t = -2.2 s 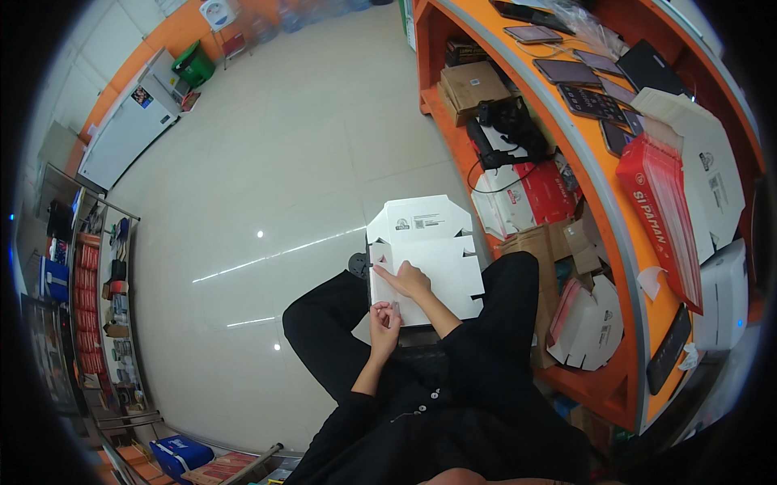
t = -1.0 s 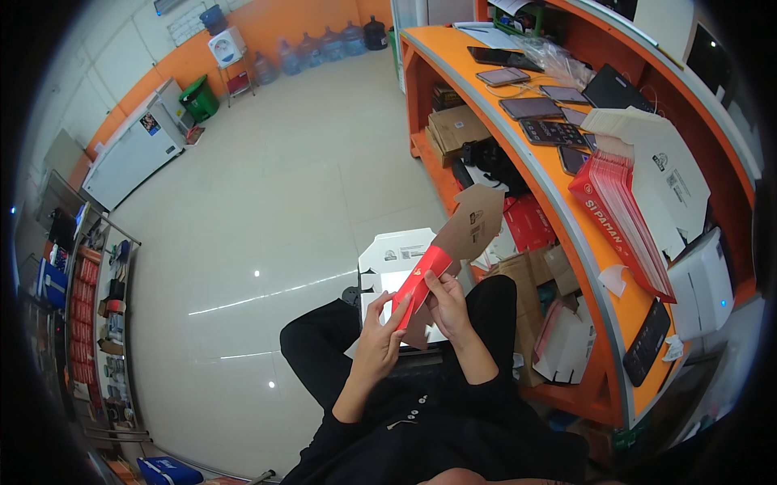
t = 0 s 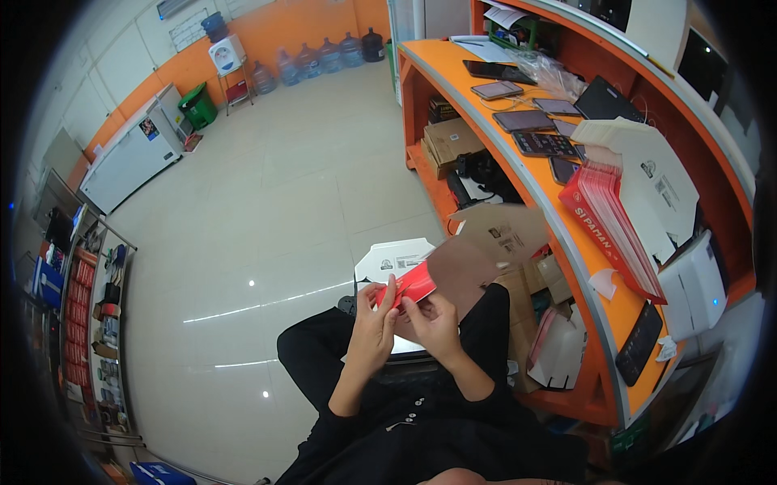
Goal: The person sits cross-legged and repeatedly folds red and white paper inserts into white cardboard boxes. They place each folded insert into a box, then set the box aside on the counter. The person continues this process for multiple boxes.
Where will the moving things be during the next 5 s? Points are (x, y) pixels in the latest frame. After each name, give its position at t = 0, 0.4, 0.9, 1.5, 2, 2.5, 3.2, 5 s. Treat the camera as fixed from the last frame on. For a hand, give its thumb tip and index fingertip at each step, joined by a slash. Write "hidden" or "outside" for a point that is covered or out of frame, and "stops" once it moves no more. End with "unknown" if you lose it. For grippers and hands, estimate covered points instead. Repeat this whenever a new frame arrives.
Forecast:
red and white cardboard box blank: (459, 269) (433, 288) (430, 274) (524, 252) hidden hidden hidden hidden
left hand: (397, 310)/(396, 279) (403, 332)/(392, 294) (390, 315)/(365, 283) (442, 338)/(396, 295) (386, 329)/(368, 320) (390, 325)/(373, 318) (409, 323)/(378, 320) (391, 320)/(373, 309)
right hand: (408, 300)/(407, 291) (449, 291)/(418, 290) (411, 298)/(419, 293) (467, 282)/(476, 267) (465, 214)/(466, 200) (420, 244)/(418, 232) (404, 247)/(403, 236) (465, 200)/(473, 187)

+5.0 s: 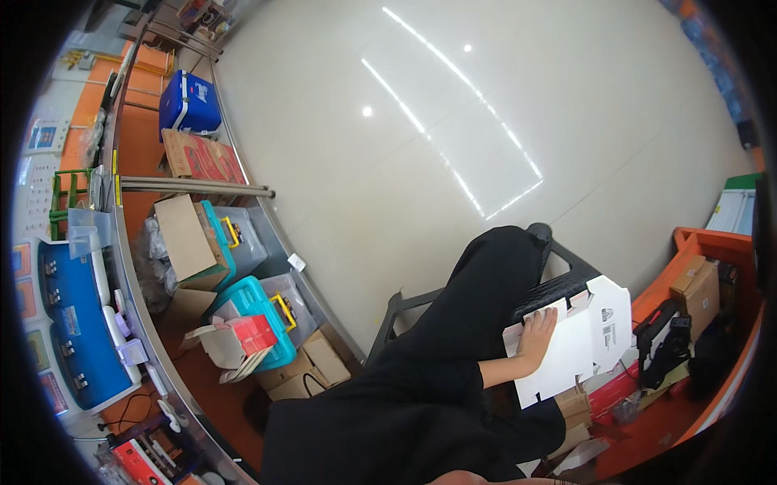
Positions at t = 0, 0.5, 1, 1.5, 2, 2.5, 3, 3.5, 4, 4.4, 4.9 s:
red and white cardboard box blank: (568, 343) (568, 343) (568, 343) (571, 347) (570, 345) (569, 343) (567, 342) (572, 346) (599, 397) (598, 417) (594, 438)
left hand: (544, 332)/(554, 307) (538, 318)/(542, 309) (526, 323)/(539, 300) (525, 323)/(537, 304) (527, 319)/(540, 303) (523, 323)/(537, 305) (524, 324)/(538, 304) (514, 357)/(532, 328) (547, 421)/(577, 416) (547, 435)/(583, 415) (546, 442)/(590, 438)
right hand: (655, 438)/(661, 445) (580, 381)/(595, 378) (531, 329)/(534, 326) (544, 300)/(561, 298) (542, 299)/(561, 300) (540, 297)/(561, 299) (543, 297)/(562, 298) (560, 332)/(558, 323) (578, 399)/(591, 386) (567, 428)/(580, 415) (576, 461)/(588, 454)

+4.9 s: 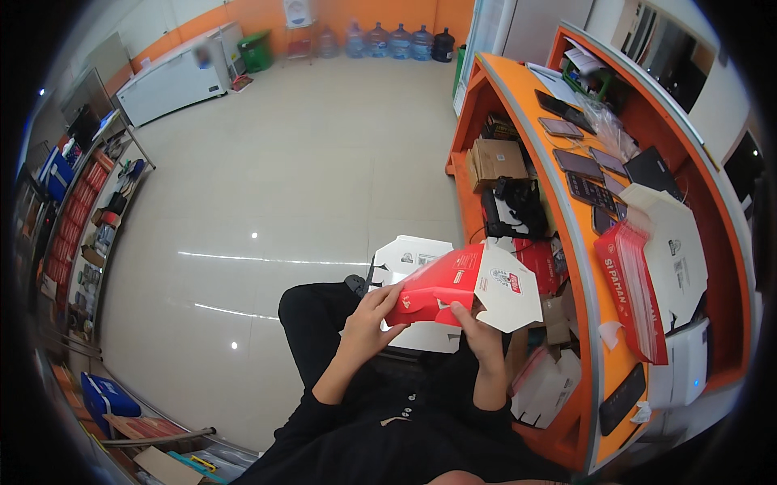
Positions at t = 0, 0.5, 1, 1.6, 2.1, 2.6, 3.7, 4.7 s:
red and white cardboard box blank: (464, 286) (454, 300) (716, 289) (676, 274) (664, 274) (664, 275) (680, 267) (680, 267)
red and white cardboard box blank: (403, 263) (403, 263) (403, 263) (403, 263) (403, 263) (403, 263) (423, 297) (471, 272)
left hand: (406, 324)/(402, 283) (423, 329)/(400, 286) (385, 317)/(360, 290) (385, 328)/(365, 304) (384, 328)/(363, 304) (381, 322)/(371, 304) (378, 336)/(364, 312) (409, 327)/(403, 290)
right hand: (457, 303)/(462, 291) (431, 300)/(439, 287) (689, 232)/(696, 228) (654, 229)/(655, 234) (642, 239)/(652, 247) (602, 235)/(654, 227) (388, 293)/(385, 296) (414, 308)/(409, 307)

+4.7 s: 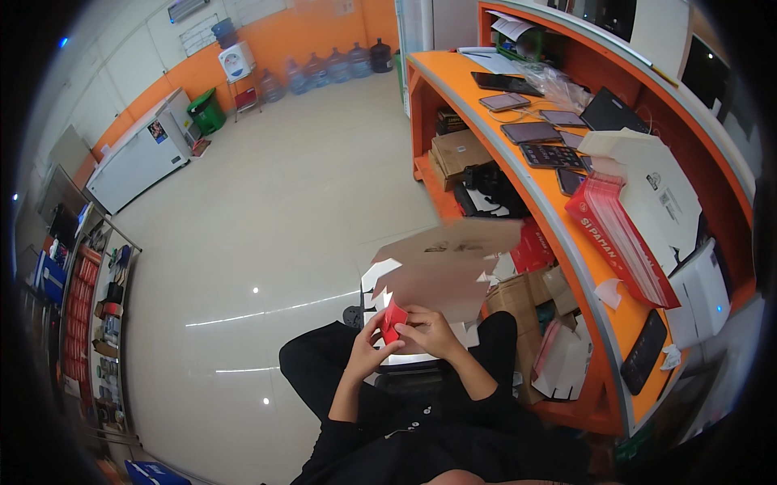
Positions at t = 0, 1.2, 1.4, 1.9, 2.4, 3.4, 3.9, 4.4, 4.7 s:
red and white cardboard box blank: (439, 276) (453, 305) (482, 317) (701, 187) (653, 215) (647, 214) (650, 210) stops
left hand: (404, 343)/(388, 309) (414, 348)/(378, 311) (435, 360)/(395, 319) (413, 322)/(404, 299) (370, 334)/(368, 327) stops
right hand: (400, 324)/(397, 325) (415, 323)/(423, 328) (426, 336)/(433, 313) (670, 160)/(681, 141) (588, 182)/(629, 171) (667, 300)/(667, 290) (682, 284)/(682, 278) (681, 280)/(686, 274) (674, 286)/(680, 279)

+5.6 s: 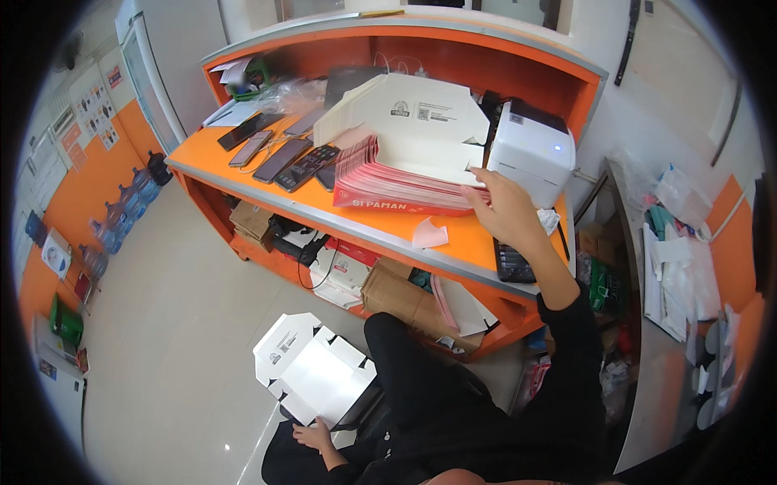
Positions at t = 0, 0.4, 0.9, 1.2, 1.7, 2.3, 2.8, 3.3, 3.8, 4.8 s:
red and white cardboard box blank: (316, 371) (316, 371) (316, 371) (316, 371) (314, 370) (305, 371) (293, 354) stops
left hand: (318, 421)/(293, 426) (330, 416)/(299, 420) (334, 415)/(312, 416) (332, 414)/(308, 419) (336, 414)/(313, 419) (340, 414)/(317, 406) (298, 410)/(282, 395) (293, 435)/(283, 410) (297, 428)/(284, 405) (299, 414)/(273, 400)
right hand: (466, 190)/(474, 177) (342, 179)/(379, 134) (315, 193)/(323, 146) (314, 391)/(310, 386) (299, 404)/(292, 392) (303, 373)/(302, 372) (287, 376)/(282, 368) (286, 393)/(277, 382) (287, 388)/(277, 376) (289, 400)/(278, 391)

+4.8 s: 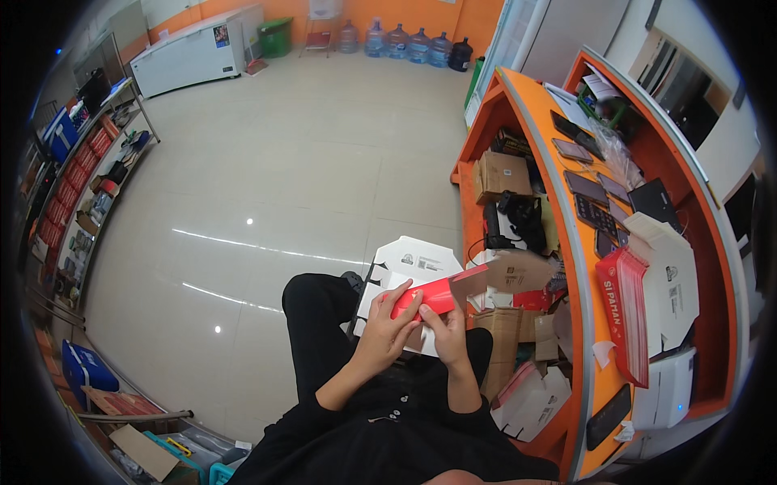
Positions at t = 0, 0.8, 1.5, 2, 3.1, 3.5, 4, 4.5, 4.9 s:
red and white cardboard box blank: (461, 289) (444, 283) (440, 307) (444, 296) (665, 299) (655, 288) stops
red and white cardboard box blank: (401, 272) (401, 272) (401, 272) (401, 272) (401, 272) (401, 272) (407, 288) stops
left hand: (415, 322)/(422, 294) (398, 321)/(397, 281) (410, 331)/(396, 293) (420, 327)/(406, 290) (380, 334)/(359, 304) (375, 332)/(362, 312) (379, 336)/(362, 312) (379, 336)/(366, 312) (378, 333)/(370, 313)
right hand: (424, 307)/(425, 291) (447, 299)/(457, 304) (432, 308)/(434, 297) (437, 303)/(434, 294) (645, 266)/(662, 268) (622, 253)/(649, 247) (377, 311)/(382, 294) (369, 300)/(384, 287) (390, 300)/(395, 289)

